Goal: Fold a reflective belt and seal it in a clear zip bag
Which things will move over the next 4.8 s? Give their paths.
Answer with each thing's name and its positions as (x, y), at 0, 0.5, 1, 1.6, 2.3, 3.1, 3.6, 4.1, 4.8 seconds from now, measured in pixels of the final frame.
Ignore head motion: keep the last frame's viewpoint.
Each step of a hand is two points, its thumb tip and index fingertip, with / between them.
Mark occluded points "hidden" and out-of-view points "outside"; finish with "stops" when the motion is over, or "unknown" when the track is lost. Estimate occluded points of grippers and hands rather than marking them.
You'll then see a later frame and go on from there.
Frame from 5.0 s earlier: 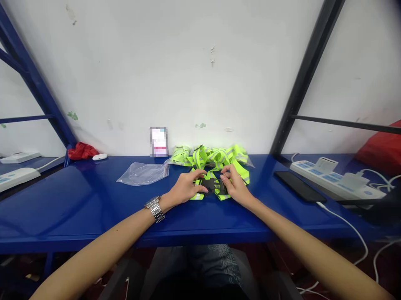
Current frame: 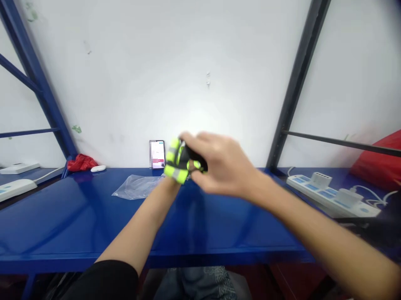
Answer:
neon yellow reflective belt with black buckle: (180, 162) (193, 183) (191, 185) (188, 180) (190, 183) (192, 182) (194, 183) stops
right hand: (199, 165)/(185, 145) (206, 216)/(197, 198) (203, 212)/(198, 194) (199, 201)/(196, 188) (208, 205)/(198, 214) (215, 185)/(219, 185) (212, 187)/(213, 187) unknown

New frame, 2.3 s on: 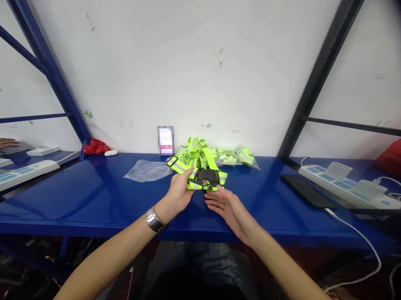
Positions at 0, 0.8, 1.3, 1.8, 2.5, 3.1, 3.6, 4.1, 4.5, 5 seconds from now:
neon yellow reflective belt with black buckle: (198, 167) (200, 167) (202, 167) (204, 170) (203, 170) (204, 175) (205, 175) (211, 173) (201, 167) (223, 176)
left hand: (195, 168)/(196, 166) (189, 171)/(192, 165) (190, 175)/(191, 169) (188, 180)/(187, 180) (185, 165)/(184, 169) (202, 184)/(195, 177) (216, 180)/(211, 164) unknown
right hand: (217, 187)/(206, 196) (223, 169)/(227, 170) (220, 172)/(221, 172) unknown

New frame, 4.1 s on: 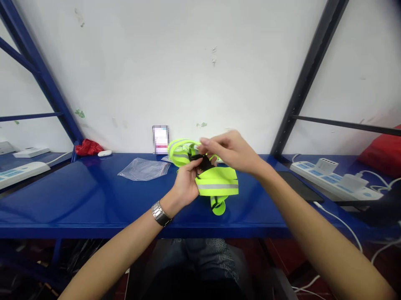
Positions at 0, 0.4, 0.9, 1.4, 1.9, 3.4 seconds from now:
neon yellow reflective belt with black buckle: (204, 171) (195, 166) (216, 173) (223, 179) (212, 182) (248, 100)
right hand: (197, 149)/(205, 161) (206, 203)/(206, 177) (245, 165)/(236, 167) (243, 165)/(245, 171) (236, 195)/(228, 174) (265, 49)/(257, 48)

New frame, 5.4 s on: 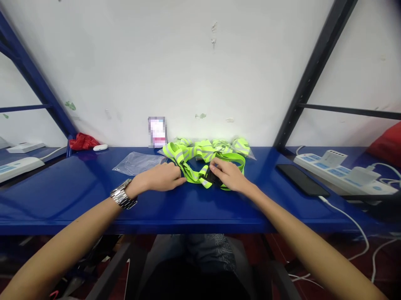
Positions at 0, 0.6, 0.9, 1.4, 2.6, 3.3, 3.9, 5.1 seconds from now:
neon yellow reflective belt with black buckle: (204, 163) (198, 171) (196, 174) (193, 172) (193, 171) (205, 174) (201, 168) (197, 170)
left hand: (189, 182)/(179, 187) (196, 198)/(205, 174) (183, 192)/(195, 178) (201, 204)/(198, 214) unknown
right hand: (210, 167)/(212, 171) (202, 182)/(204, 187) (202, 203)/(198, 179) (204, 186)/(199, 169) (196, 198)/(192, 182) (220, 207)/(220, 208) (206, 177)/(207, 175) (211, 183)/(209, 187)

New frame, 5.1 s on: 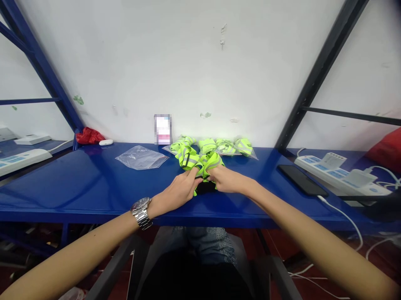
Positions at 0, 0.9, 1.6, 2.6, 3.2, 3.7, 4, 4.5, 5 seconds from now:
neon yellow reflective belt with black buckle: (202, 166) (200, 168) (198, 171) (198, 171) (197, 173) (195, 168) (195, 175) (197, 175) (196, 172)
left hand: (200, 180)/(198, 179) (197, 177)/(189, 179) (193, 169)/(188, 179) (191, 174)/(191, 172) (189, 173)/(190, 176) (194, 183)/(194, 177) (190, 172)/(190, 174) (193, 186)/(195, 172) (192, 184)/(194, 173)
right hand: (215, 179)/(213, 182) (200, 200)/(204, 183) (198, 173)/(201, 175) (201, 172)/(213, 180) (197, 197)/(200, 176) (197, 185)/(202, 179) (196, 170)/(202, 177) (195, 167)/(198, 175) (206, 186)/(202, 173)

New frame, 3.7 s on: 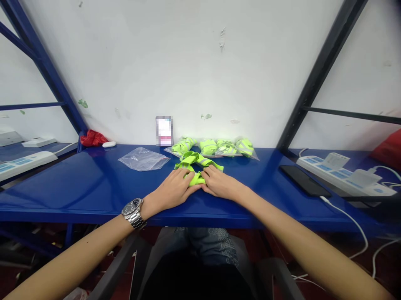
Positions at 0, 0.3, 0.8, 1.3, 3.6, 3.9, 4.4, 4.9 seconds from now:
neon yellow reflective belt with black buckle: (197, 169) (197, 175) (198, 176) (197, 172) (194, 174) (192, 176) (200, 172) (209, 173)
left hand: (195, 183)/(196, 178) (192, 173)/(192, 175) (195, 187)/(197, 172) (194, 185)/(196, 174) (197, 177)/(187, 171) (199, 181)/(188, 175) (208, 174)/(198, 171) (221, 169)/(215, 156)
right hand: (199, 186)/(204, 180) (198, 170)/(204, 178) (197, 167)/(200, 176) (208, 186)/(203, 173) (205, 165)/(206, 163) (201, 168)/(202, 157) (201, 162)/(201, 158) (213, 156)/(205, 150)

